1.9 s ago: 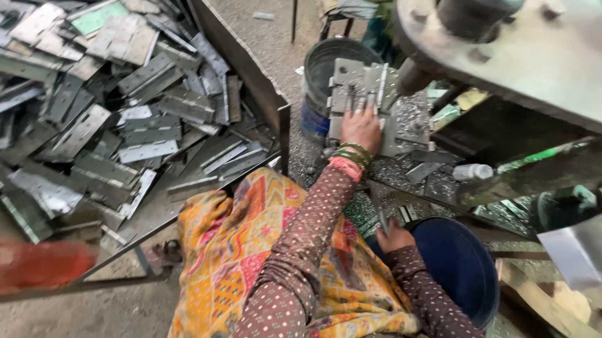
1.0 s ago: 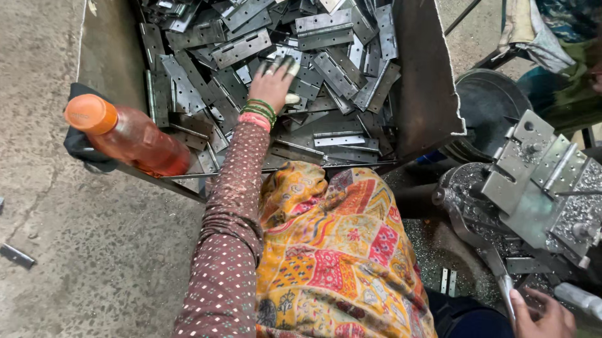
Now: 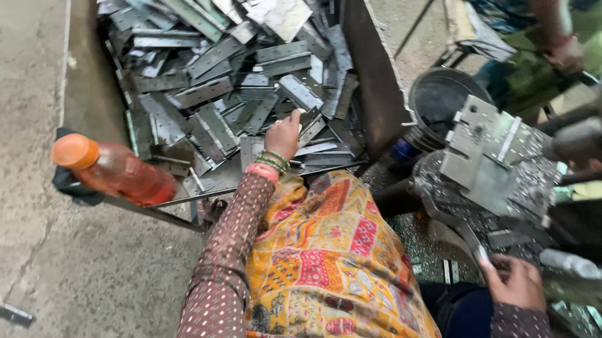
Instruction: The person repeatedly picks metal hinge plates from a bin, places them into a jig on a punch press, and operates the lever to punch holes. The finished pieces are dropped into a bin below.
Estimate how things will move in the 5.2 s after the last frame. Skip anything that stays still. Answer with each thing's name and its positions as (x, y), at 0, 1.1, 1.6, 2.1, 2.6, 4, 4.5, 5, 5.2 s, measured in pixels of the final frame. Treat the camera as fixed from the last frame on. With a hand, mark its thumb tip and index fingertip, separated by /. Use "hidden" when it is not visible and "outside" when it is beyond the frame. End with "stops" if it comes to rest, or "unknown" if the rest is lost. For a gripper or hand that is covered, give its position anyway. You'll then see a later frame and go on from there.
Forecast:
steel press lever handle: (462, 228) (453, 248) (448, 248) (459, 237) (445, 246) (469, 237) (485, 251) (475, 245) (472, 245)
steel hinge plate: (507, 140) (507, 140) (507, 140) (523, 126) (521, 125) hidden hidden hidden hidden
steel hinge plate: (305, 125) (497, 173) (495, 173) (500, 165) (496, 164) (502, 157) (532, 204) (483, 164) (496, 180)
left hand: (297, 129)/(299, 115) (491, 197)/(490, 179) (490, 200)/(491, 183) (490, 195)/(488, 179) (489, 199)/(481, 185) (478, 206)/(474, 195) (541, 214)/(533, 206) (496, 202)/(473, 176) (493, 220)/(490, 199)
right hand: (483, 264)/(498, 261) (444, 272)/(458, 274) (436, 273)/(455, 272) (446, 269)/(465, 274) (432, 274)/(451, 273) (478, 261)/(493, 256) (512, 270)/(537, 267) (490, 271)/(508, 265) (466, 266)/(485, 262)

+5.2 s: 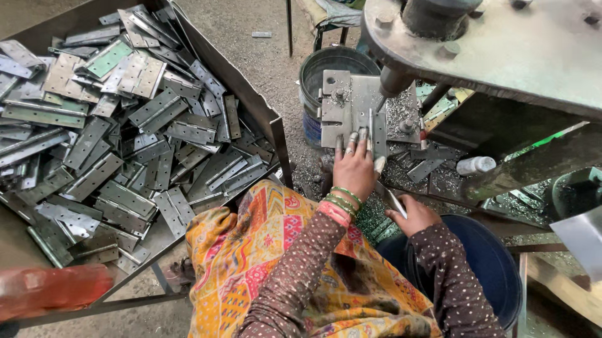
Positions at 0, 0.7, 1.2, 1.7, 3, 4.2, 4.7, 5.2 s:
steel press lever handle: (384, 191) (380, 187) (375, 205) (374, 203) (372, 179) (378, 190) (380, 196) (382, 192)
steel hinge plate: (370, 130) (365, 113) (361, 116) (362, 98) (366, 94) (366, 94) (367, 85) (365, 88)
steel hinge plate: (175, 210) (175, 210) (175, 210) (175, 210) (154, 205) (353, 138) (365, 125) (364, 129)
left hand: (375, 165)/(365, 149) (369, 143)/(359, 133) (362, 149)/(358, 138) (359, 142)/(357, 130) (166, 213)/(154, 211) (364, 159)/(348, 138) (374, 156)/(363, 137) (365, 159)/(360, 140)
right hand: (386, 212)/(402, 199) (388, 220)/(404, 214) (378, 231)/(394, 227) (375, 233)/(389, 223) (395, 216)/(413, 215) (382, 219)/(403, 214) (383, 224)/(399, 218) (383, 218)/(402, 211)

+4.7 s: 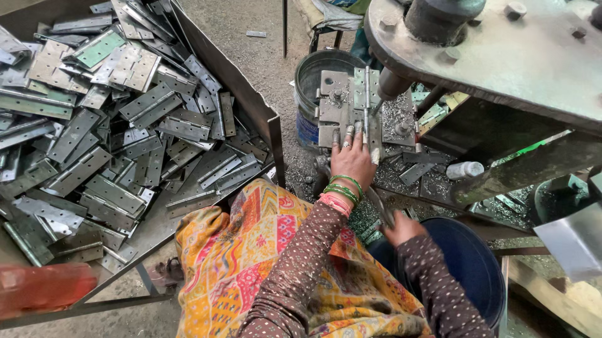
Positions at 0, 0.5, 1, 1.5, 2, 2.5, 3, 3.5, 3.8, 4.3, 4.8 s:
steel press lever handle: (375, 200) (378, 196) (373, 208) (371, 208) (371, 209) (376, 201) (373, 194) (383, 202) (378, 196) (380, 196) (370, 213)
steel hinge plate: (365, 129) (364, 133) (361, 132) (362, 118) (363, 107) (363, 95) (360, 113) (386, 155) (346, 105) (354, 136) (365, 133)
left hand: (372, 160)/(362, 140) (363, 163)/(359, 144) (363, 160)/(359, 147) (361, 157)/(358, 147) (361, 139)/(359, 129) (360, 128)/(358, 124) (356, 158)/(367, 144) (380, 157)/(372, 148) (354, 113)/(349, 109) (365, 157)/(345, 145) (365, 151)/(360, 139)
right hand: (378, 228)/(394, 222) (378, 222)/(397, 215) (378, 231)/(391, 225) (372, 239)/(384, 234) (373, 235)/(388, 227) (378, 228)/(393, 224) (390, 206)/(404, 200) (406, 202)/(425, 192) (402, 200)/(420, 194) (402, 201)/(417, 194) (372, 234)/(386, 226)

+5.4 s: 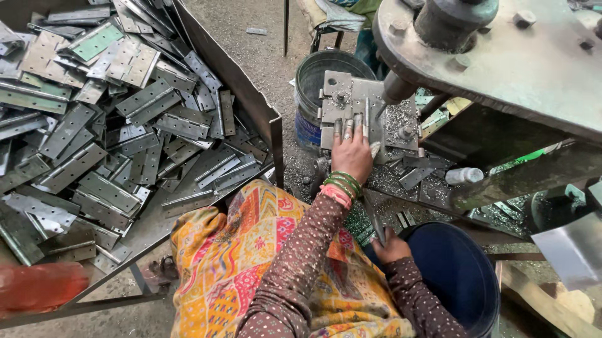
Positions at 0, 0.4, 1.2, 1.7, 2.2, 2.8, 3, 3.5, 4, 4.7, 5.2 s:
steel press lever handle: (372, 212) (379, 198) (375, 209) (370, 185) (377, 186) (377, 186) (378, 187) (380, 194) (378, 195) (381, 196) (376, 213)
steel hinge plate: (366, 119) (371, 114) (371, 94) (372, 97) (372, 97) (372, 97) (372, 97) (372, 97) (372, 97) (372, 97) (375, 89)
steel hinge plate: (150, 163) (150, 163) (150, 163) (150, 163) (129, 169) (152, 168) (143, 167) (157, 159) (166, 164) (357, 134) (374, 130)
left hand: (364, 144)/(360, 130) (366, 152)/(362, 142) (366, 130)/(363, 123) (289, 150)/(284, 138) (159, 166)/(134, 162) (160, 168)/(155, 162) (165, 168)/(148, 159) (160, 160)/(150, 149) (163, 173)/(152, 163) (373, 154)/(354, 132) (375, 156)/(369, 137)
right hand: (372, 236)/(385, 228) (381, 230)/(400, 226) (374, 235)/(388, 227) (388, 223)/(404, 214) (389, 224)/(404, 219) (388, 224)/(405, 218) (391, 224)/(405, 212) (390, 229)/(402, 221) (391, 232)/(404, 227) (383, 224)/(403, 221) (378, 235)/(391, 231)

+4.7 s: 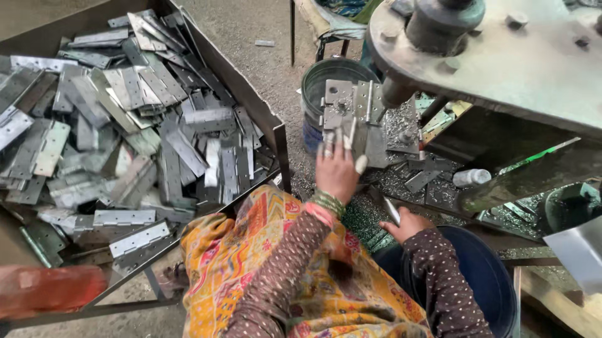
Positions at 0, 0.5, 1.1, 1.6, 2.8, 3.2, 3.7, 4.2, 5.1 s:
steel press lever handle: (378, 197) (376, 214) (375, 213) (377, 200) (379, 204) (374, 207) (379, 206) (381, 204) (376, 207)
steel hinge plate: (369, 101) (368, 94) (362, 91) hidden hidden hidden hidden hidden hidden
steel hinge plate: (351, 137) (368, 133) (364, 126) (363, 115) (362, 104) (363, 103) (379, 166) (359, 136) (365, 133)
left hand: (365, 156)/(346, 135) (369, 158)/(362, 140) (363, 148)/(359, 132) (361, 148)/(357, 139) (360, 133)/(357, 132) (358, 135)/(356, 134) (371, 178)/(370, 170) (357, 144)/(345, 132) (360, 163)/(359, 144)
right hand: (381, 225)/(402, 221) (378, 236)/(391, 232) (377, 234)/(393, 231) (378, 228)/(398, 225) (380, 230)/(395, 223) (377, 231)/(392, 230) (400, 204)/(417, 196) (403, 204)/(416, 200) (377, 227)/(393, 220)

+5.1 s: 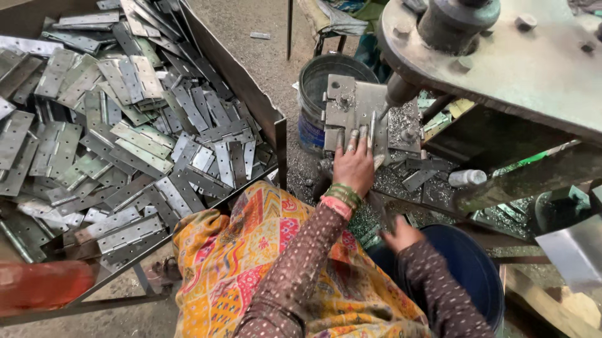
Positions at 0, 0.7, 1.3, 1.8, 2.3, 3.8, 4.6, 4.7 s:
steel press lever handle: (378, 207) (382, 200) (383, 203) (383, 214) (381, 189) (374, 192) (377, 210) (375, 209)
steel hinge plate: (372, 131) (373, 116) (372, 105) (374, 101) (374, 101) (374, 101) (374, 101) (371, 90)
steel hinge plate: (179, 195) (179, 195) (179, 195) (179, 195) (169, 198) (228, 175) (372, 136) (370, 132)
left hand: (366, 162)/(365, 143) (370, 154)/(369, 142) (371, 148)/(369, 140) (354, 149)/(352, 141) (178, 197)/(152, 200) (234, 187)/(239, 175) (368, 163)/(365, 153) (368, 164)/(365, 153)
right hand: (378, 227)/(394, 220) (384, 231)/(402, 225) (384, 232)/(401, 227) (380, 237)/(395, 223) (397, 227)/(413, 227) (388, 222)/(406, 219) (379, 231)/(394, 228) (376, 236)/(390, 231)

